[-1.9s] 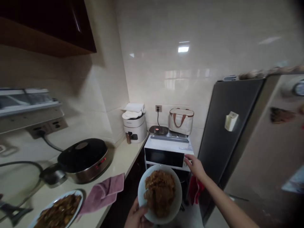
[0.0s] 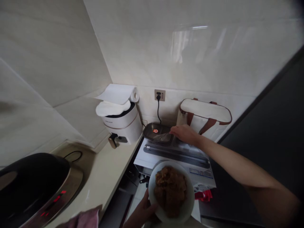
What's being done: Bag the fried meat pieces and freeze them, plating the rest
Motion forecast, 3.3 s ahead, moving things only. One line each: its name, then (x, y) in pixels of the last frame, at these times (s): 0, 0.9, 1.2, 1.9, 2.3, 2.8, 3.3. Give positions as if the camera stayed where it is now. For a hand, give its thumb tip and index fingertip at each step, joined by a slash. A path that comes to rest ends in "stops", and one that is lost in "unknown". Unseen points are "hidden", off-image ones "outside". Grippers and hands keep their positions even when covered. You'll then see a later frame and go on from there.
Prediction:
sheet of clear cling film: hidden (171, 142) (178, 146) (179, 142) (180, 141) (181, 138) (185, 134)
left hand: (157, 203)/(156, 185) (168, 141)/(167, 142) (167, 142)/(164, 142) (163, 135)/(160, 136) (164, 131)/(161, 133) (165, 125)/(161, 127) (163, 121)/(160, 122)

